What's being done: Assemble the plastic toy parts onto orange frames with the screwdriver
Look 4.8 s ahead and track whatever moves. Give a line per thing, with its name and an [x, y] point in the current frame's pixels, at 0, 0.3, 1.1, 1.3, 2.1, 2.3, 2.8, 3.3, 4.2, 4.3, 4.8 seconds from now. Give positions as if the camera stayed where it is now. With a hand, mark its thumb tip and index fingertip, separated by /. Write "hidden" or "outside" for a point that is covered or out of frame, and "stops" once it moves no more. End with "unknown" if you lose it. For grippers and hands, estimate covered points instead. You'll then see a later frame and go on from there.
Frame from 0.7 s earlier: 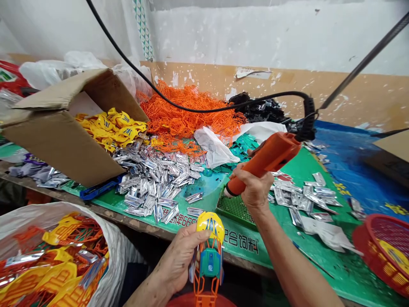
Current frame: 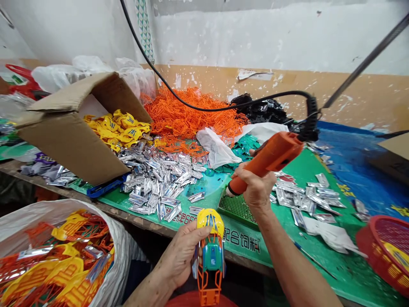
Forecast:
orange electric screwdriver: [267, 162] [310, 161] [294, 182] [295, 186] [308, 191] [309, 191] [308, 193] [300, 197] [268, 158] stops
left hand: [215, 227]/[215, 232] [214, 227]/[215, 230] [210, 221]/[210, 223] [210, 221]/[210, 221] [213, 224]/[211, 224] [213, 224]/[212, 223] [213, 228]/[212, 227] [212, 229]/[210, 230] [218, 228]/[218, 232] stops
right hand: [239, 168]/[243, 166] [259, 173]/[270, 150] [244, 196]/[259, 162] [241, 198]/[258, 162] [242, 206]/[257, 170] [242, 205]/[257, 170] [240, 209]/[255, 173] [233, 211]/[244, 186] [239, 166]/[243, 166] [239, 165]/[243, 166] [237, 166]/[243, 157]

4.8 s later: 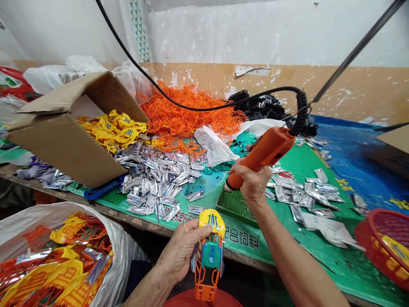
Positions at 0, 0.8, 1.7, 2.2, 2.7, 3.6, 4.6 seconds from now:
orange electric screwdriver: [262, 156] [275, 154] [318, 142] [314, 143] [314, 144] [313, 150] [324, 149]
orange toy car assembly with yellow and teal parts: [210, 252] [209, 249] [209, 237] [221, 239] [223, 237] [225, 232] [225, 232]
left hand: [218, 227]/[218, 228] [213, 224]/[216, 223] [213, 215]/[221, 198] [234, 210]/[238, 200] [230, 206]/[235, 207] [233, 203]/[231, 204] [232, 205]/[234, 207]
right hand: [234, 164]/[240, 154] [242, 162]/[248, 155] [292, 154]/[289, 153] [299, 154]/[295, 138] [294, 158]/[294, 139] [290, 165]/[293, 137] [292, 164]/[296, 146]

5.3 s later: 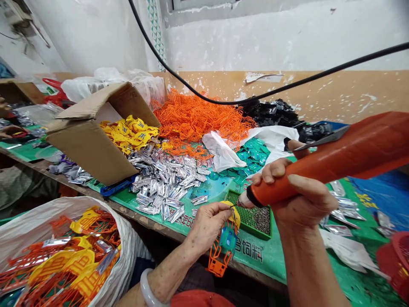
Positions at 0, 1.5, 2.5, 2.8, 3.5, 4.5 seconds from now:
orange electric screwdriver: [326, 162] [339, 192] [307, 191] [291, 194] [295, 185] [302, 187]
orange toy car assembly with yellow and teal parts: [226, 240] [220, 247] [219, 245] [217, 247] [222, 248] [222, 250]
left hand: [234, 211]/[236, 212] [222, 230]/[220, 231] [217, 210]/[217, 215] [216, 210]/[216, 216] [220, 209]/[223, 216] [221, 212]/[223, 219]
right hand: [288, 178]/[294, 160] [314, 197]/[332, 175] [303, 190]/[321, 158] [282, 197]/[291, 163] [265, 196]/[276, 162] [251, 200]/[267, 167]

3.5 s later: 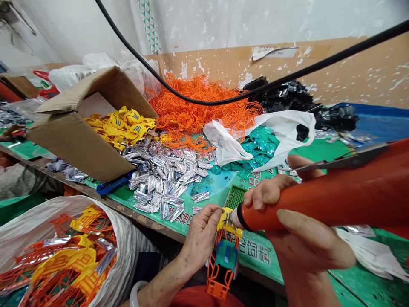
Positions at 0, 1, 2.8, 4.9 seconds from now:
orange toy car assembly with yellow and teal parts: [224, 252] [225, 255] [220, 236] [185, 283]
left hand: [223, 209]/[225, 216] [223, 212]/[225, 220] [238, 198]/[237, 192] [155, 292]/[192, 306]
right hand: [281, 208]/[296, 159] [260, 210]/[283, 166] [306, 174]/[323, 174] [199, 268]/[199, 233]

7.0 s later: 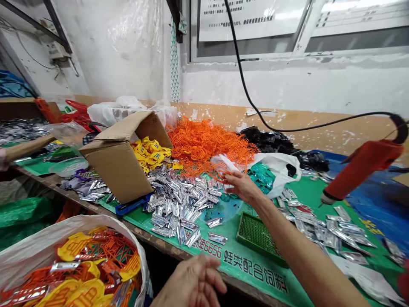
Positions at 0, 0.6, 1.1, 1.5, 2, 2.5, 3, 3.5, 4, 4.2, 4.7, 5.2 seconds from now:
orange plastic frame: hidden [209, 264] [204, 257] [206, 259] [216, 256] [232, 262] [220, 251] [225, 260] [223, 256] [224, 255] [224, 256] [222, 262]
teal plastic toy canopy: hidden hidden hidden hidden [227, 242] [233, 238] [230, 257] [245, 265] [232, 259] [232, 258] [232, 259] [231, 265]
left hand: [207, 252]/[220, 264] [220, 259]/[215, 235] [210, 251]/[205, 233] [211, 250]/[206, 234] [225, 240]/[222, 238] [223, 244]/[235, 249] [230, 247]/[229, 240] [227, 246]/[231, 246] [230, 250]/[236, 248] [230, 250]/[235, 247] [229, 253]/[232, 247] [236, 270]/[233, 252]
right hand: [222, 175]/[219, 175] [223, 204]/[221, 198] [218, 201]/[219, 195] [219, 197]/[219, 192] [232, 234]/[227, 230] [236, 234]/[229, 229] [227, 267]/[222, 244] [242, 273]/[241, 253] [231, 265]/[229, 245] [230, 266]/[229, 245] [230, 269]/[228, 248] [228, 273]/[226, 255]

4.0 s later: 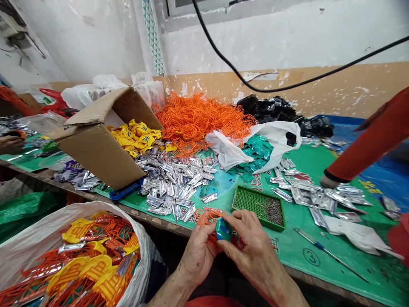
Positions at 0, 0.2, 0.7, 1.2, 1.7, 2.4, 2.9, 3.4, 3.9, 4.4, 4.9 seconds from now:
orange electric screwdriver: [371, 141] [371, 141] [371, 141] [371, 141] [371, 141] [362, 108] [285, 149] [285, 151] [284, 151] [293, 150] [284, 151]
orange plastic frame: [214, 228] [214, 227] [215, 228] [212, 234] [221, 233] [232, 236] [232, 231] [234, 228] stops
teal plastic toy canopy: [223, 229] [223, 229] [224, 230] [222, 235] [227, 237] [234, 232] [233, 227] [235, 223] stops
left hand: [220, 222]/[227, 220] [220, 222]/[226, 219] [219, 225]/[223, 219] [225, 240]/[224, 223] [234, 238]/[231, 228] [240, 230]/[235, 225] [239, 224]/[234, 221] [241, 221]/[236, 218] stops
right hand: [223, 235]/[220, 218] [222, 235]/[220, 218] [222, 238]/[219, 220] [220, 241]/[218, 227] [230, 251]/[225, 233] [319, 131]/[318, 119] [259, 155]/[268, 143] [258, 159]/[264, 154] [257, 161]/[262, 159] [262, 159]/[269, 149] [257, 160]/[261, 154]

